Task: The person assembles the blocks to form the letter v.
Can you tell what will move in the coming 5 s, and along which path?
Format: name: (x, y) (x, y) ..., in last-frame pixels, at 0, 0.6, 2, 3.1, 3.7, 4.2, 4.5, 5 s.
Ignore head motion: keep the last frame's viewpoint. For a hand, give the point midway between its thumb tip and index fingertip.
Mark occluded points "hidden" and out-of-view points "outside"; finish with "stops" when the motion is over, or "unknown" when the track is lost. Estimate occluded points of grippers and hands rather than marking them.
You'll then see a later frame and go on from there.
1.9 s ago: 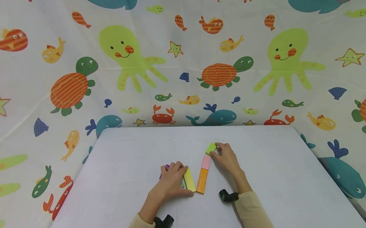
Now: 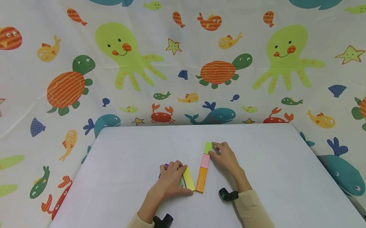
right hand: (208, 148) (208, 149) (207, 148) (203, 155) (202, 160) stops

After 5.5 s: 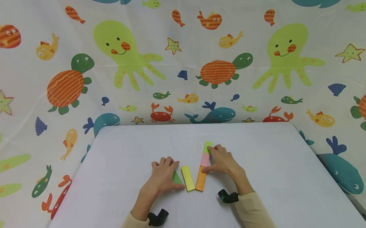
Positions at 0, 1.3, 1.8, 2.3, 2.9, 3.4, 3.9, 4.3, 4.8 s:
left hand: (179, 176) (176, 179) (175, 180) (174, 179) (173, 179) (172, 177) (172, 176) stops

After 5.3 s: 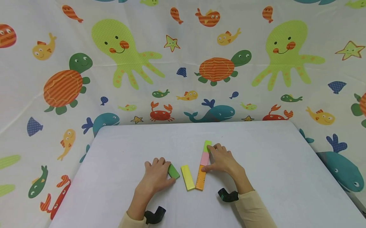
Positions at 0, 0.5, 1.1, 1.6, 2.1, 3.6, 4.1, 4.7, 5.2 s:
dark green block: (173, 172) (173, 170) (173, 167) (172, 165) (173, 164) (174, 160) (176, 159) (178, 158) (179, 157)
left hand: (168, 173) (167, 172) (168, 170) (168, 168) (169, 167) (169, 163) (172, 162) (174, 160) (176, 160)

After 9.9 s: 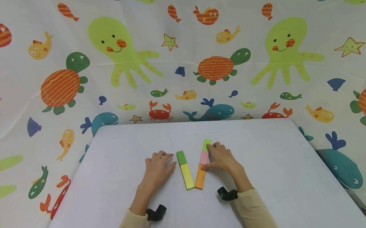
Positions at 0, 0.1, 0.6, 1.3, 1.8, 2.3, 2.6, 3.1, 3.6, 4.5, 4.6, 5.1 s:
left hand: (171, 160) (170, 160) (164, 161) (160, 166) (157, 170) (156, 172) (155, 173) (156, 172) (156, 172) (157, 170) (158, 169) (158, 166)

